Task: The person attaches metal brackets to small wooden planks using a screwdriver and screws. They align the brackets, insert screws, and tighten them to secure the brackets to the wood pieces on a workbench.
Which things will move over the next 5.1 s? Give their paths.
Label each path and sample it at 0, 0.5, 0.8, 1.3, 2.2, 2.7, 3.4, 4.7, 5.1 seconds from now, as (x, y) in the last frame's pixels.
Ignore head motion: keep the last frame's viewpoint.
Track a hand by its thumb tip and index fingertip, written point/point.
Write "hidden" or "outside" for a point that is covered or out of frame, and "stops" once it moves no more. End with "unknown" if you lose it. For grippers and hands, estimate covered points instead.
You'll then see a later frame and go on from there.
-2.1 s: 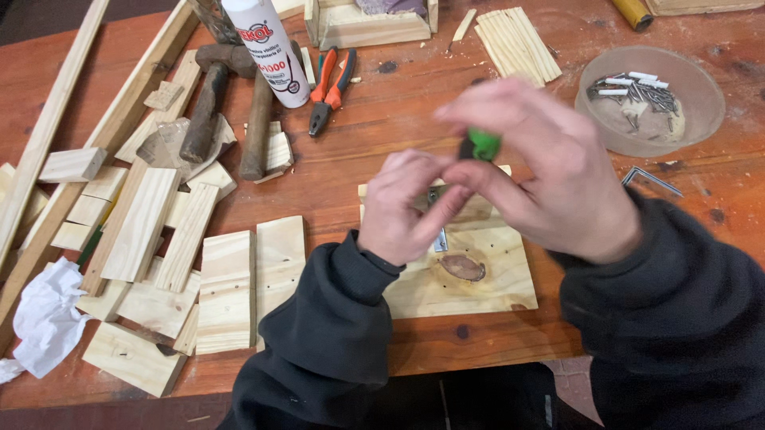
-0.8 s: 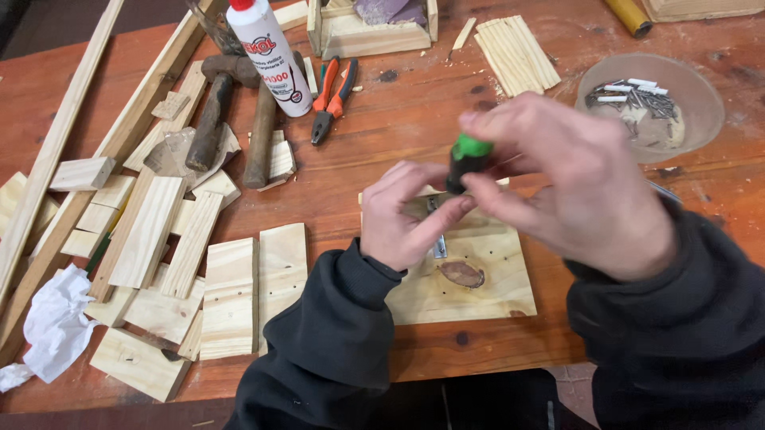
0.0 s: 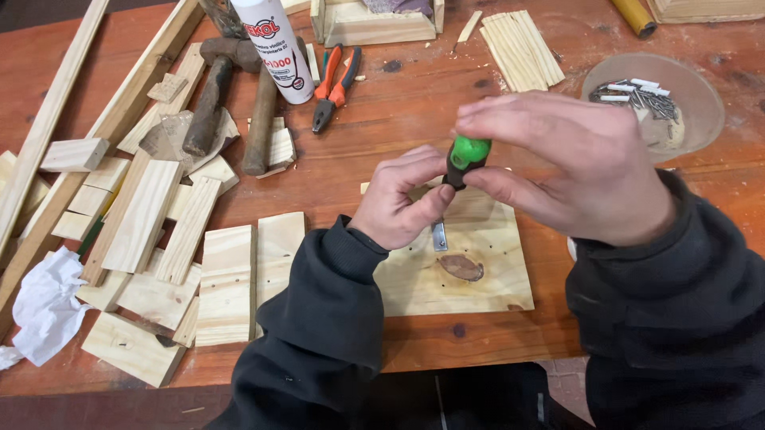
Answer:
green and black screwdriver: (458, 172) (459, 164) (465, 178) (474, 168) (455, 171) (452, 161) (463, 146) (458, 170) (462, 182)
left hand: (455, 186)/(470, 171) (462, 181)/(449, 170) (460, 190)/(471, 174) (475, 197)/(475, 170) (454, 188)/(457, 170) (450, 183)/(446, 165) (453, 181)/(459, 166) (450, 190)/(453, 170) (430, 207)/(462, 180)
right hand: (462, 180)/(462, 137) (448, 166)/(487, 105) (454, 170)/(461, 136) (449, 167)/(475, 122) (459, 164)/(458, 124) (436, 165)/(473, 98) (431, 141)/(488, 92) (453, 186)/(447, 105) (433, 181)/(472, 159)

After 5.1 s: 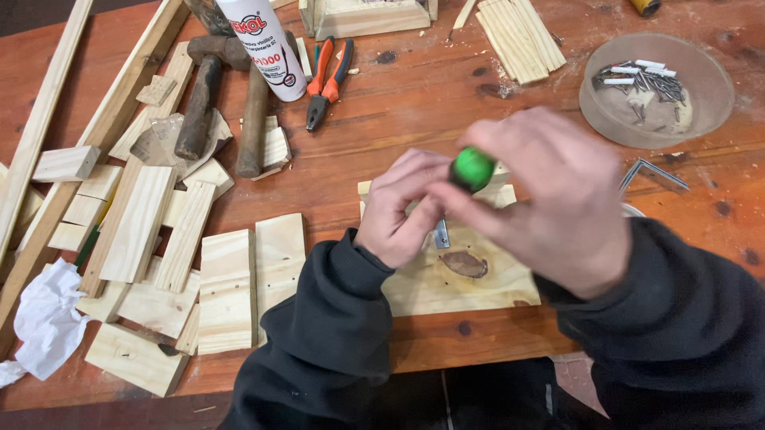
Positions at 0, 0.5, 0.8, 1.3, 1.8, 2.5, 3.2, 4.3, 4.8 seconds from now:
green and black screwdriver: (463, 179) (627, 262) (576, 249) stops
left hand: (430, 207)/(463, 176) (457, 279)/(434, 262) (468, 300)/(448, 246) (491, 281)/(469, 230) (553, 267)/(552, 247) (449, 237)/(449, 230) (443, 239)/(447, 228) (446, 240)/(446, 232) (447, 243)/(447, 234)
right hand: (432, 179)/(473, 155) (608, 297)/(637, 300) (567, 279)/(571, 280) (623, 287)/(622, 272) (597, 226)/(595, 223) (469, 230)/(457, 225) (464, 228)/(455, 230) (457, 234)/(467, 231) (457, 229)/(464, 231)

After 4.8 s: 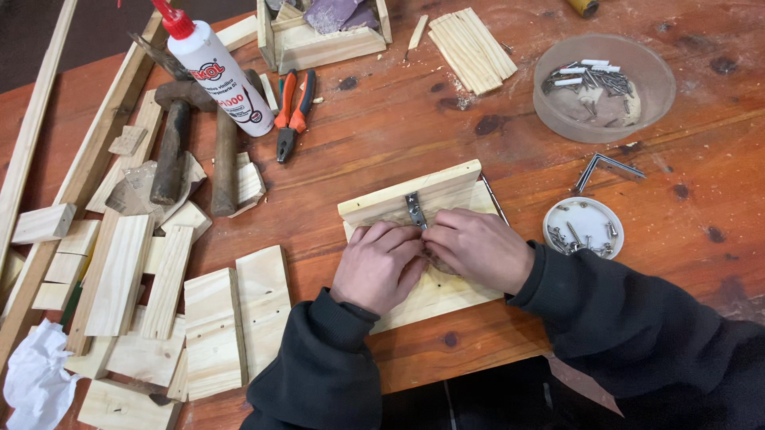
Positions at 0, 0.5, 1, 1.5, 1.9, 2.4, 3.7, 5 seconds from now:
green and black screwdriver: (498, 209) (521, 253) (572, 227) (436, 169) (429, 169) (415, 184) (426, 180) (414, 191)
left hand: (421, 259)/(421, 249) (411, 258)/(423, 246) (410, 245)/(416, 236) (423, 258)/(421, 241) (428, 257)/(424, 240) (426, 246)/(422, 239) stops
right hand: (429, 243)/(436, 244) (517, 278)/(527, 254) (577, 239)/(610, 217) (432, 138)/(452, 73) (420, 147)/(432, 86) (417, 168)/(403, 114) (418, 170)/(411, 116) (380, 199)/(417, 128)

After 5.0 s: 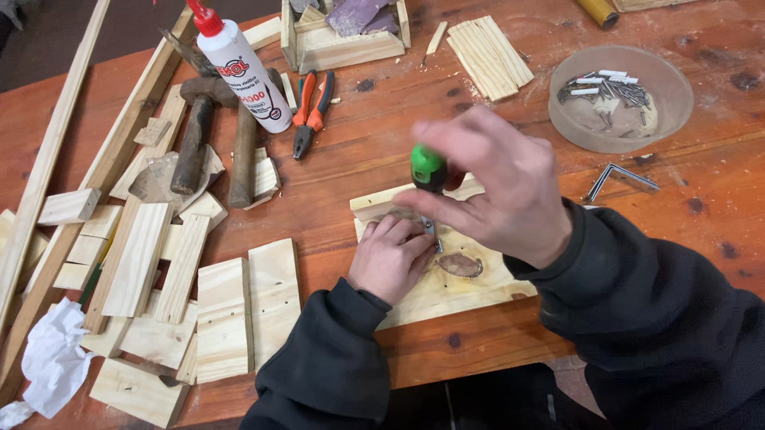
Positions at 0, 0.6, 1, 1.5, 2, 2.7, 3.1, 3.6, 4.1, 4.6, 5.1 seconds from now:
green and black screwdriver: (429, 183) (448, 182) (426, 191) (416, 184) (437, 163) (460, 171) (448, 170) (433, 176) (435, 168) (437, 175) (422, 182)
left hand: (436, 246)/(432, 241) (425, 221)/(428, 206) (439, 220)/(445, 223) (438, 222)/(437, 220) (439, 223)/(447, 214) (442, 202)/(462, 202) (429, 196)/(457, 188) (427, 196)/(450, 194) (435, 196)/(438, 185) (426, 198)/(448, 197) (413, 201)/(443, 192)
right hand: (394, 192)/(434, 123) (408, 169)/(471, 143) (432, 178)/(414, 138) (413, 168)/(400, 118) (404, 154)/(415, 128) (428, 143)/(468, 132) (407, 166)/(421, 143) (419, 168)/(406, 134) (414, 147)/(436, 118) (413, 148)/(423, 128) (401, 194)/(397, 152)

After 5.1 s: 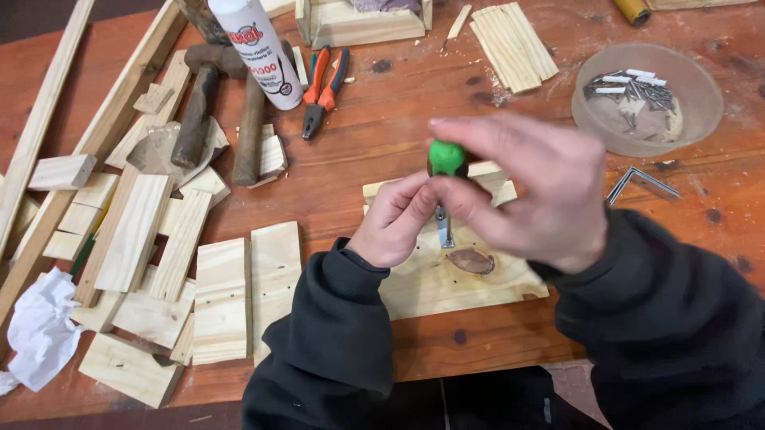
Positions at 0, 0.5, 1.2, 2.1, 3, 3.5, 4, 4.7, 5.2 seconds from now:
green and black screwdriver: (446, 171) (446, 175) (511, 155) (563, 244) (558, 235) stops
L-shaped wooden assembly with bracket: (454, 244) (454, 244) (454, 244) (450, 227) (411, 179) (411, 158) stops
small wooden plank with drilled holes: (276, 285) (276, 285) (276, 285) (276, 285) (276, 285) (276, 285) (263, 285) (344, 311) (433, 282)
small silver screw: (448, 242) (446, 241) (409, 166) stops
left hand: (432, 191)/(463, 183) (425, 190)/(453, 187) (426, 179)/(437, 188) (497, 309)/(509, 260) (452, 254)/(468, 203) (450, 241)/(455, 194) (329, 351)/(296, 326) (338, 353)/(316, 314) (409, 315)/(400, 272)
right hand: (427, 182)/(428, 137) (428, 188)/(423, 127) (493, 155)/(546, 78) (558, 272)/(584, 283) (559, 270)/(566, 279) (471, 283)/(484, 287) (300, 308)/(287, 296) (382, 341)/(387, 318) (462, 308)/(463, 284)

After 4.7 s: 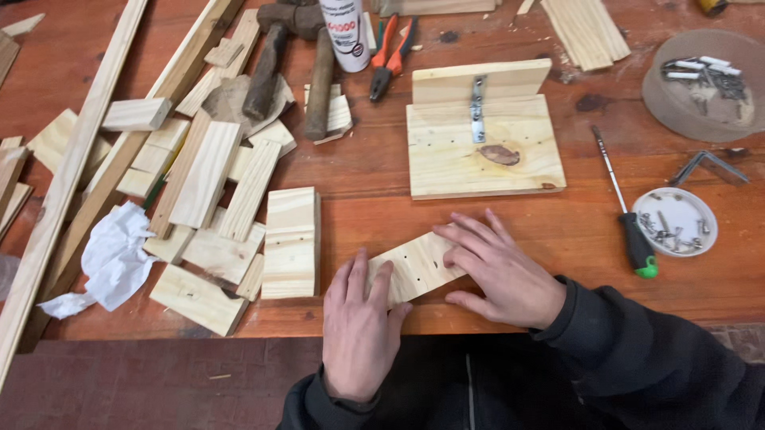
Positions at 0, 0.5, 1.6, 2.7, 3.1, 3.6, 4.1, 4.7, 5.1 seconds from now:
small wooden plank with drilled holes: (414, 266) (509, 244) (553, 234) (553, 234) (531, 233) (544, 267) stops
metal L-bracket: (705, 154) (705, 154) (720, 156) (578, 213) (563, 247) (563, 259) stops
left hand: (404, 306)/(388, 265) (479, 276)/(479, 231) outside/(730, 176) (566, 205)/(565, 224) (512, 269)/(500, 226) (542, 297)/(524, 268) (527, 281)/(520, 257) (523, 273)/(520, 259) (526, 270)/(526, 261)
right hand: (448, 299)/(456, 277) (536, 272)/(539, 249) (747, 188)/(760, 178) (600, 232)/(601, 204) (575, 259)/(568, 242) (579, 266)/(573, 247) (578, 258)/(574, 243) stops

